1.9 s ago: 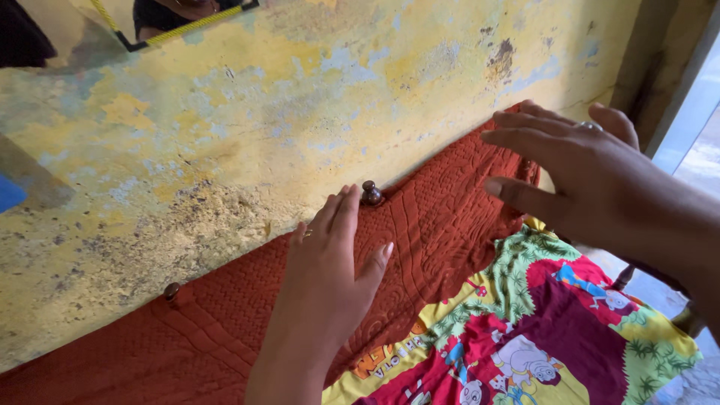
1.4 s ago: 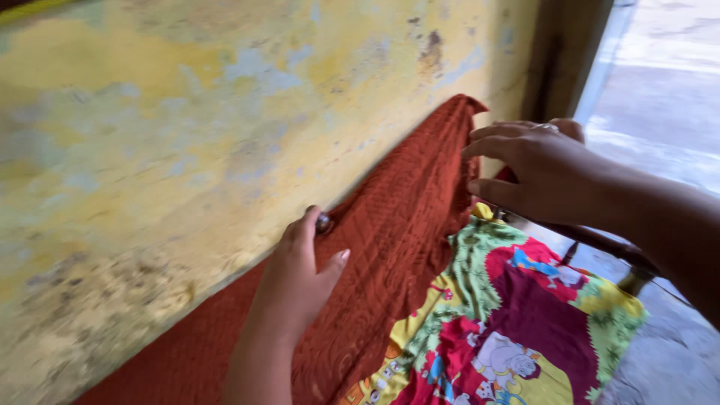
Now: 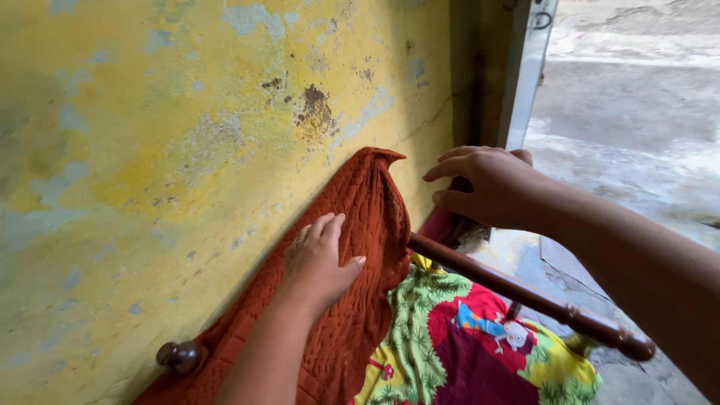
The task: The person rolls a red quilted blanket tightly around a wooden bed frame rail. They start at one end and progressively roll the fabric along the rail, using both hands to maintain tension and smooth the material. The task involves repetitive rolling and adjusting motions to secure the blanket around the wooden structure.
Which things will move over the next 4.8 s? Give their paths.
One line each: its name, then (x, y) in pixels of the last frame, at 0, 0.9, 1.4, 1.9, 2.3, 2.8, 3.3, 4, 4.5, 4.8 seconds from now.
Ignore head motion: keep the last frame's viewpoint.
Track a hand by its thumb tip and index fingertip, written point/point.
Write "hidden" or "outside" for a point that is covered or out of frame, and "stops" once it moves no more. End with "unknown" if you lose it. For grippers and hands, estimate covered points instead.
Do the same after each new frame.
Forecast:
wooden bench with turned rail and colorful seat cover: (512, 292) (512, 292) (512, 292) (512, 292) (512, 292) (512, 292) (512, 292) (481, 280) (489, 269) (490, 258)
red quilted blanket: (326, 281) (326, 281) (364, 242) (367, 241) (360, 253) (351, 254) (355, 253) (418, 220) stops
left hand: (362, 261)/(336, 211) (367, 221)/(345, 193) (361, 227)/(340, 204) (349, 209)/(343, 219) (331, 216)/(332, 212) (322, 231)/(322, 224) (329, 239)/(314, 217) (479, 254)/(484, 245) (486, 257)/(495, 245) (490, 255)/(500, 241)
right hand: (439, 201)/(432, 181) (402, 173)/(381, 138) (398, 146)/(385, 127) (397, 135)/(388, 118) (390, 133)/(382, 123) (376, 147)/(365, 136) (411, 173)/(398, 146) (515, 287)/(524, 267) (529, 285)/(539, 266) (536, 286)/(545, 267)

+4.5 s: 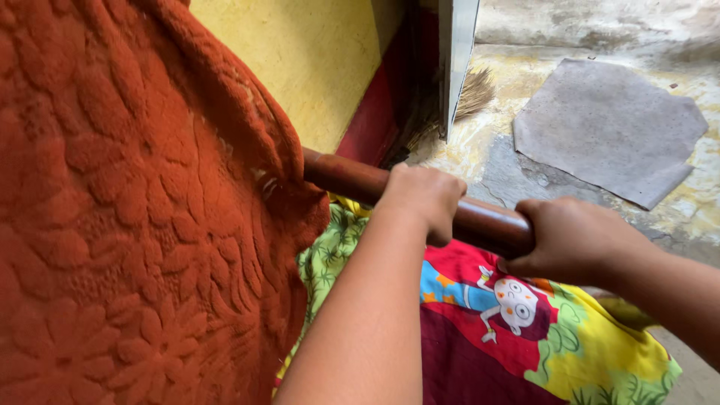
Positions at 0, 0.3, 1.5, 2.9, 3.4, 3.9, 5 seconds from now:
wooden bench with turned rail and colorful seat cover: (467, 219) (480, 228) (517, 234) (507, 226) (515, 233) (512, 240) (571, 256)
red quilted blanket: (141, 214) (141, 214) (141, 214) (141, 214) (141, 214) (141, 214) (180, 165)
left hand: (435, 225)/(453, 202) (442, 221)/(460, 195) (459, 244)/(470, 206) (508, 259)/(470, 205) (507, 198)/(473, 197) (461, 188)/(438, 192) (618, 220)/(588, 212)
right hand: (501, 272)/(521, 234) (513, 272)/(533, 235) (527, 290)/(537, 252) (525, 279)/(542, 247) (523, 281)/(545, 229) (619, 339)/(644, 300) (681, 353)/(703, 298)

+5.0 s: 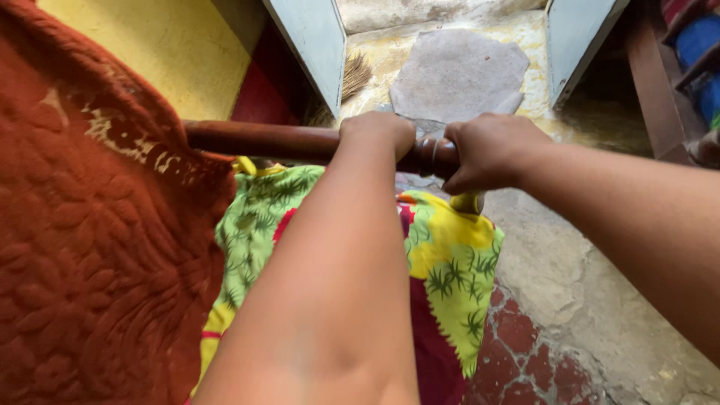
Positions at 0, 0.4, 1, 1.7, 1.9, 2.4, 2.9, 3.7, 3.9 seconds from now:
wooden bench with turned rail and colorful seat cover: (332, 146) (347, 164) (321, 156) (350, 129) (376, 147) (369, 164) (365, 158) (356, 145) (350, 146)
red quilted blanket: (101, 219) (103, 232) (129, 185) (155, 159) (160, 190) (173, 172) (188, 188) (222, 157) (221, 160)
left hand: (406, 130)/(399, 135) (421, 149)/(413, 153) (402, 140)/(382, 156) (414, 115)/(395, 126) (456, 131)/(434, 140) (451, 148)/(425, 163) (451, 148)/(424, 163) (432, 150)/(415, 165) (429, 152)/(411, 170)
right hand: (454, 192)/(460, 155) (478, 223)/(485, 180) (444, 216)/(452, 178) (495, 218)/(497, 159) (541, 234)/(545, 179) (524, 242)/(520, 194) (515, 245)/(518, 199) (510, 232)/(512, 189) (505, 231)/(507, 190)

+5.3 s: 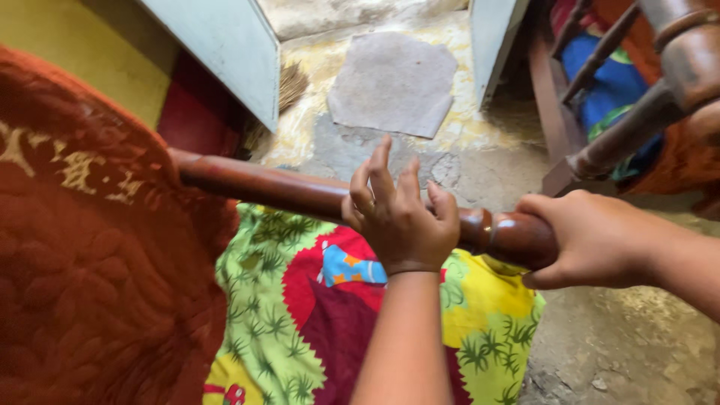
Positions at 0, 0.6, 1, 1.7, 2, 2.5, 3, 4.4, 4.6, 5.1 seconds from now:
wooden bench with turned rail and colorful seat cover: (349, 205) (372, 217) (398, 211) (472, 238) (470, 229) (530, 246) (572, 257) (564, 235) (577, 244) (628, 271)
red quilted blanket: (101, 242) (103, 311) (163, 365) (227, 370) (248, 375) (299, 366) (386, 353) (398, 301) (429, 345) outside
left hand: (437, 186)/(417, 160) (433, 197)/(391, 199) (439, 183)/(413, 190) (534, 212)/(483, 200) (502, 201)/(469, 217) (586, 225)/(528, 223) (613, 237)/(562, 219) (617, 228)/(564, 211) (607, 224)/(567, 226) (632, 243)/(579, 230)
right hand: (529, 284)/(521, 230) (546, 286)/(531, 223) (579, 277)/(559, 213) (681, 329)/(660, 255) (658, 312)/(632, 252) outside outside outside outside outside

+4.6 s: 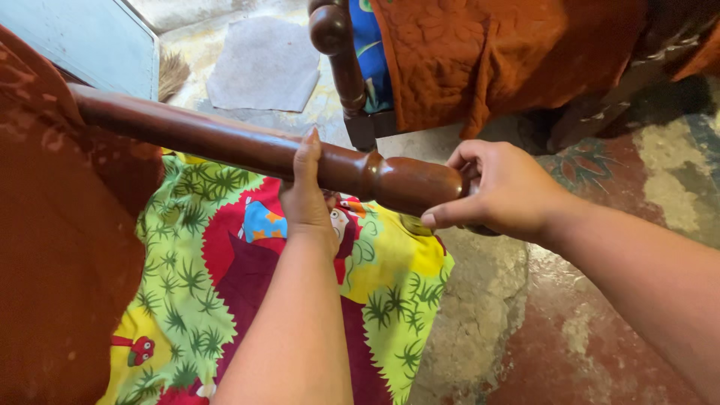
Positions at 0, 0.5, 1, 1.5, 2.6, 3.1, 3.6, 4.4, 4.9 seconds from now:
wooden bench with turned rail and colorful seat cover: (276, 153) (292, 165) (368, 231) (382, 235) (378, 247) (405, 231) (506, 286) (479, 255) (500, 235)
red quilted blanket: (62, 225) (83, 259) (119, 300) (170, 324) (179, 355) (202, 399) outside outside (246, 366)
left hand: (311, 136)/(319, 151) (315, 146)/(320, 151) (409, 219)/(400, 205) (408, 199)/(358, 233) (394, 217)/(363, 242) (399, 187)/(354, 207) (518, 252)/(452, 273) (514, 233)/(445, 261) (506, 186)/(440, 209)
right hand: (423, 223)/(444, 187) (442, 238)/(467, 201) (561, 360)/(574, 323) (578, 362)/(584, 341) (597, 396)/(522, 299) (587, 360)/(544, 287) outside/(660, 361) (686, 398)/(645, 310) (711, 384)/(646, 304)

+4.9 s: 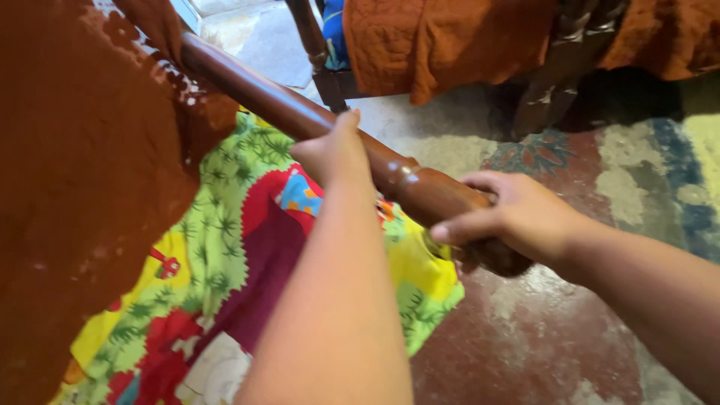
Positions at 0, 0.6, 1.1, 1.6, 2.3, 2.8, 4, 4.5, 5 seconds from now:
wooden bench with turned rail and colorful seat cover: (332, 133) (381, 187) (387, 181) (398, 215) (370, 207) (391, 224) (410, 230) (465, 284) (458, 291)
red quilted blanket: (90, 158) (154, 215) (176, 214) (140, 191) (130, 148) (147, 147) (171, 186) (184, 216) (176, 172)
left hand: (355, 104)/(316, 128) (395, 164)/(357, 173) (396, 152)/(370, 160) (436, 205)/(385, 206) (349, 140)/(326, 148) (370, 157)/(341, 167) (391, 156)/(349, 154) (442, 204)/(392, 199) (431, 203)/(379, 205)
right hand: (440, 234)/(442, 200) (485, 309)/(479, 267) (485, 298)/(479, 262) (508, 393)/(515, 328) (376, 270)/(394, 217) (404, 296)/(418, 236) (405, 286)/(413, 225) (472, 366)/(462, 287) (454, 361)/(463, 291)

